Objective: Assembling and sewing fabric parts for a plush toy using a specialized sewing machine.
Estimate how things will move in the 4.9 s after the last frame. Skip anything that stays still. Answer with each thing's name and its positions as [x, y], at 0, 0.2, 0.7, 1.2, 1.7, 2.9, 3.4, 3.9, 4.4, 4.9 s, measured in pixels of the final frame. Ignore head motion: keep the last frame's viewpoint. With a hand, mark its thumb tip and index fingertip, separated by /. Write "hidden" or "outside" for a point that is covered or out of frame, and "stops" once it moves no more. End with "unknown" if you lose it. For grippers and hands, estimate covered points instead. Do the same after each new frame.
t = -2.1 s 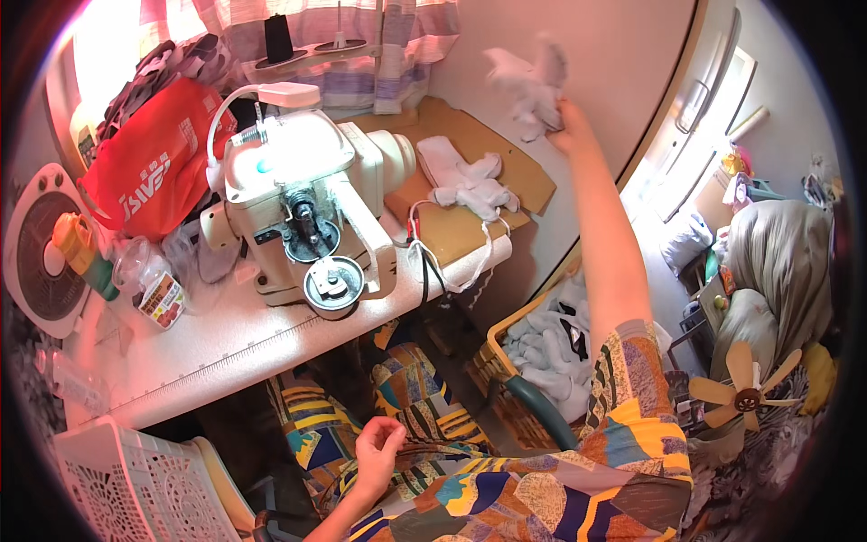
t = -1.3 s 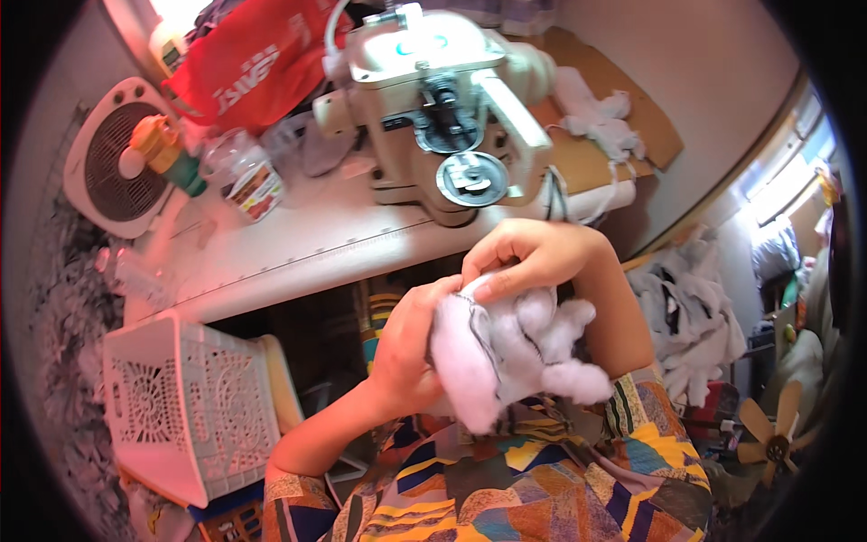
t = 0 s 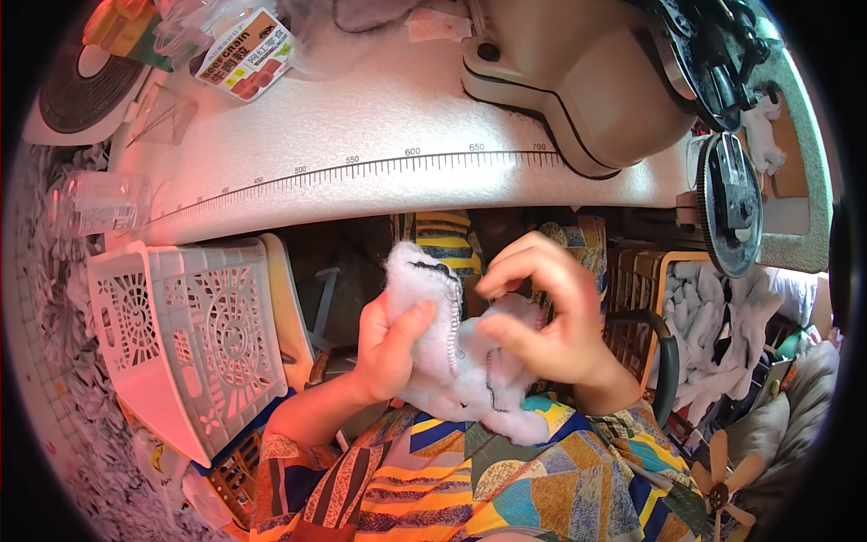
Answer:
white fleece glove with black inside: [454, 350] [459, 351] [453, 347] [465, 349] [469, 351] [440, 335] stops
red thread snips on a white cord: [707, 109] [707, 109] [707, 109] [707, 109] [707, 109] [707, 109] [707, 109] [707, 109] [707, 109] [702, 133]
left hand: [424, 305]/[444, 296] [435, 308]/[448, 292] [434, 305]/[445, 288] [447, 309]/[454, 289] [447, 310]/[455, 291] [410, 278]/[427, 268] [405, 283]/[418, 268] [402, 278]/[416, 268] [392, 272]/[410, 275] [401, 278]/[418, 275]
right hand: [478, 314]/[495, 291] [475, 311]/[489, 305] [462, 334]/[479, 325] [478, 315]/[489, 307] [509, 289]/[519, 303] [487, 326]/[493, 317] [615, 222]/[603, 228] [709, 246]/[727, 258] [694, 109]/[712, 127] [706, 125]/[718, 129]

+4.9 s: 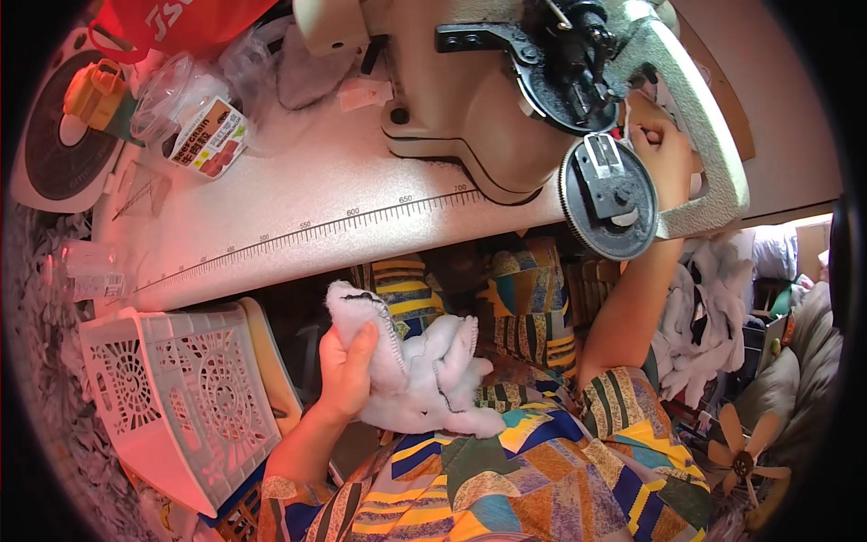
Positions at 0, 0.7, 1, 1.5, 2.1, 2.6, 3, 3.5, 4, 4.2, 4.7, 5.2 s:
white fleece glove with black inside: [410, 369] [413, 372] [408, 368] [405, 346] [400, 345] [398, 343] [399, 352] [426, 362] [446, 386] [443, 396] [442, 389] [438, 398]
red thread snips on a white cord: [623, 131] [637, 125] [682, 257] [449, 373] [447, 360] [440, 357] [447, 339] [594, 266] hidden hidden hidden hidden
left hand: [363, 322]/[378, 318] [358, 326]/[371, 316] [344, 331]/[375, 331] [372, 361]/[384, 341] [366, 356]/[384, 338] [367, 363]/[385, 337] [379, 354]/[396, 334] [365, 312]/[393, 322] [375, 302]/[401, 321] [420, 324]/[438, 332] [300, 404]/[400, 313] [443, 434]/[393, 384]
right hand: [630, 122]/[644, 122] [634, 133]/[647, 138] [725, 233]/[708, 242] [467, 371]/[454, 401] [458, 357]/[451, 396] [450, 357]/[448, 389] [433, 357]/[432, 313] [584, 263]/[589, 258] [500, 366]/[497, 284] [450, 403]/[437, 343] [446, 387]/[440, 326] [442, 372]/[444, 330]

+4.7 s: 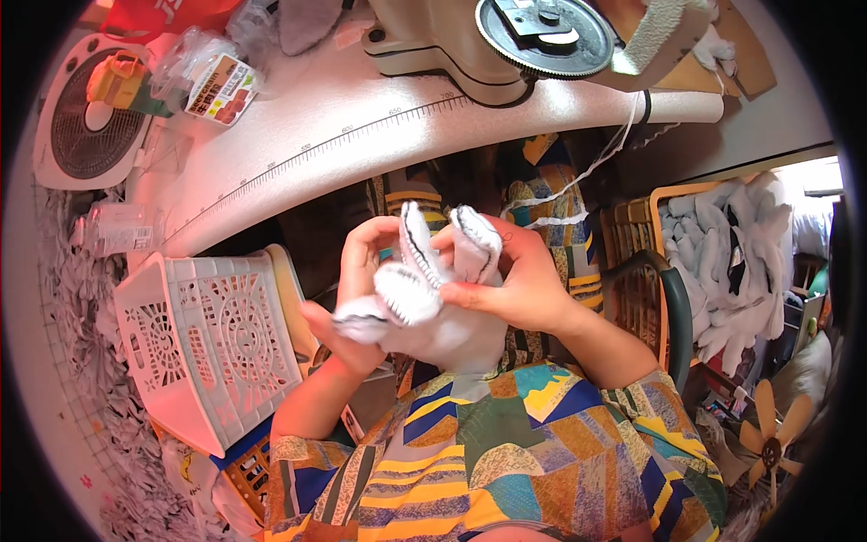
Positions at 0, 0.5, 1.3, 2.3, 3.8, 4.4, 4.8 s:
white fleece glove with black inside: [436, 301] [432, 312] [408, 318] [394, 320] [403, 339] [396, 299] [445, 285]
left hand: [280, 300]/[398, 224] [434, 352]/[382, 292] [390, 302]/[366, 291] [413, 336]/[389, 312] [414, 348]/[392, 338] [352, 261]/[336, 252] [447, 316]/[356, 260]
right hand: [441, 300]/[439, 237] [440, 286]/[441, 238] [423, 332]/[404, 281] [406, 319]/[404, 304] [415, 325]/[408, 318] [475, 367]/[442, 307] [475, 284]/[482, 270]

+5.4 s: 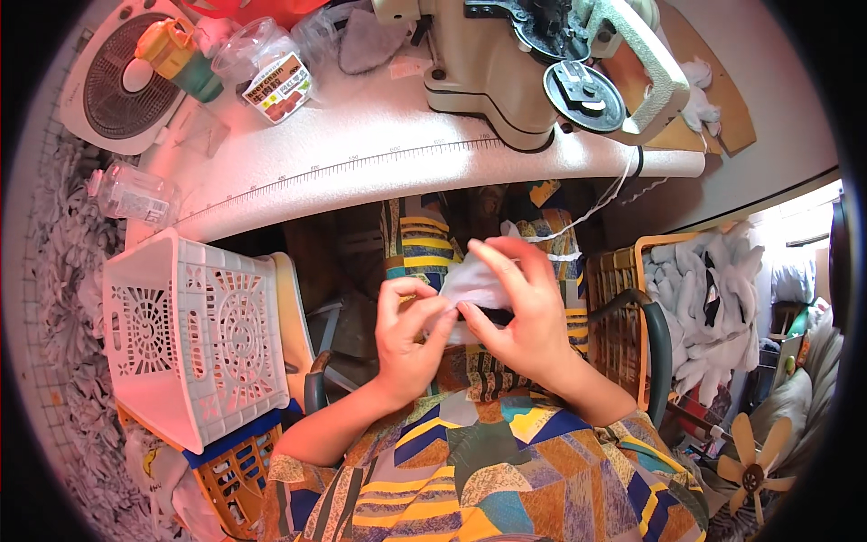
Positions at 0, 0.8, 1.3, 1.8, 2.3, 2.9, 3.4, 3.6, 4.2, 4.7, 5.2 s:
white fleece glove with black inside: [477, 287] [505, 273] [503, 232] [495, 314] [487, 331] [492, 321] [507, 323] [513, 331] [517, 337] [527, 290] [548, 273]
left hand: [452, 313]/[447, 303] [541, 332]/[532, 329] [499, 257]/[466, 244] [480, 334]/[495, 313] [427, 296]/[470, 277] [431, 269]/[483, 263] [503, 325]/[516, 275] [506, 318]/[520, 285] [508, 348]/[522, 285] [527, 283]/[504, 297] [532, 309]/[516, 317]
right hand: [469, 308]/[482, 251] [531, 265]/[534, 239] [517, 276]/[528, 253] [515, 290]/[517, 266] [533, 299]/[477, 267] [537, 272]/[498, 249] [566, 329]/[508, 234] [529, 360]/[512, 244] [559, 343]/[517, 260] [526, 276]/[556, 262] [540, 229]/[582, 197]

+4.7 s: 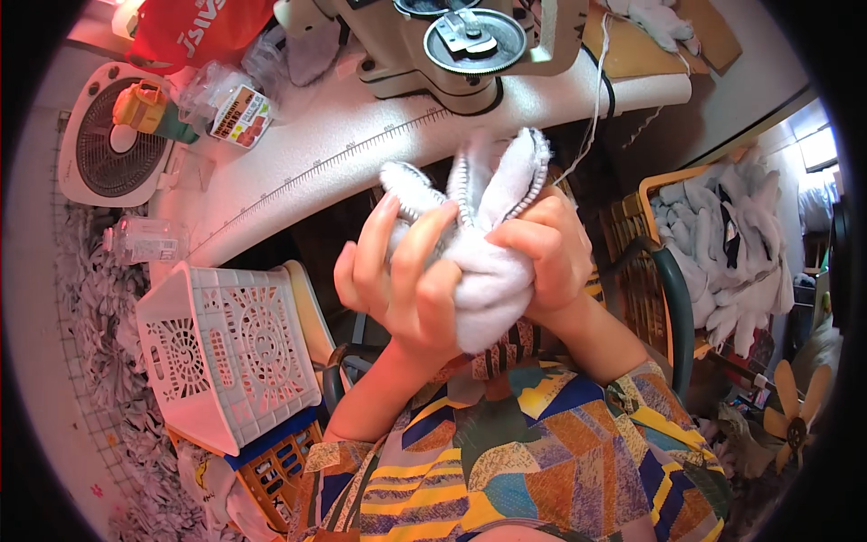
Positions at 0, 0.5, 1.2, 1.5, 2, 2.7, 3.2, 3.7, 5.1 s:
white fleece glove with black inside: [477, 257] [504, 236] [482, 229] [499, 236] [493, 247] [466, 238] [491, 260] [509, 249] [505, 250]
left hand: [480, 250]/[452, 268] [502, 276]/[482, 287] [473, 255]/[456, 228] [488, 268]/[481, 244] [500, 301]/[496, 261] [442, 226]/[428, 200] [491, 279]/[476, 245] [489, 279]/[492, 251] [495, 275]/[487, 237]
right hand: [478, 243]/[497, 224] [486, 192]/[515, 148] [484, 242]/[488, 161] [502, 207]/[511, 179] [485, 219]/[483, 196] [471, 270]/[464, 171] [490, 248]/[486, 214] [489, 219]/[519, 211] [498, 250]/[516, 209]

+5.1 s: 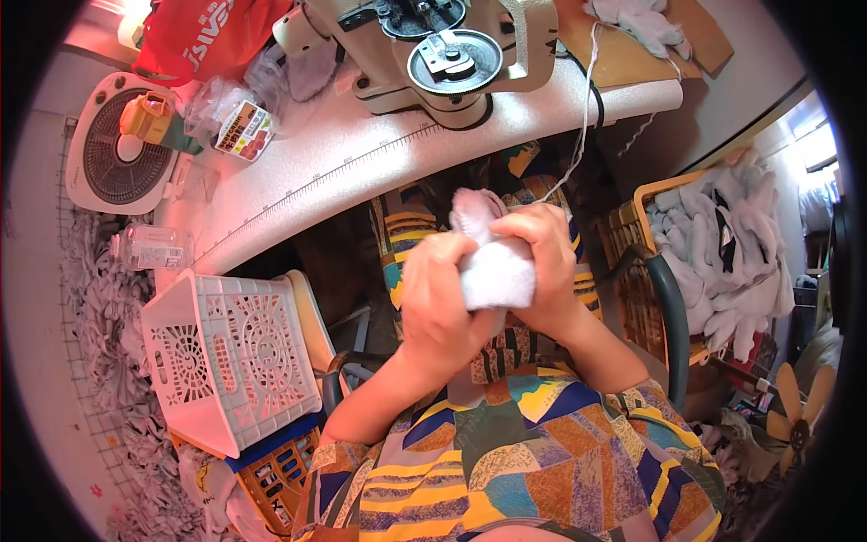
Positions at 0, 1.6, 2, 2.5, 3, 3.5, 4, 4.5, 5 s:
white fleece glove with black inside: [492, 260] [489, 297] [491, 291] [501, 303] [491, 297] [490, 274] [517, 230] [518, 222] [494, 217]
left hand: [484, 285]/[474, 248] [478, 271]/[476, 238] [470, 261]/[463, 242] [505, 305]/[510, 282] [477, 265]/[462, 223] [472, 243]/[467, 217] [540, 292]/[543, 277] [511, 245]/[489, 211] [495, 239]/[480, 225]
right hand: [486, 261]/[501, 221] [526, 331]/[457, 210] [539, 316]/[456, 204] [534, 299]/[457, 220] [529, 311]/[450, 226] [486, 271]/[476, 200] [515, 193]/[521, 187] [508, 217]/[533, 222] [495, 201]/[521, 185]

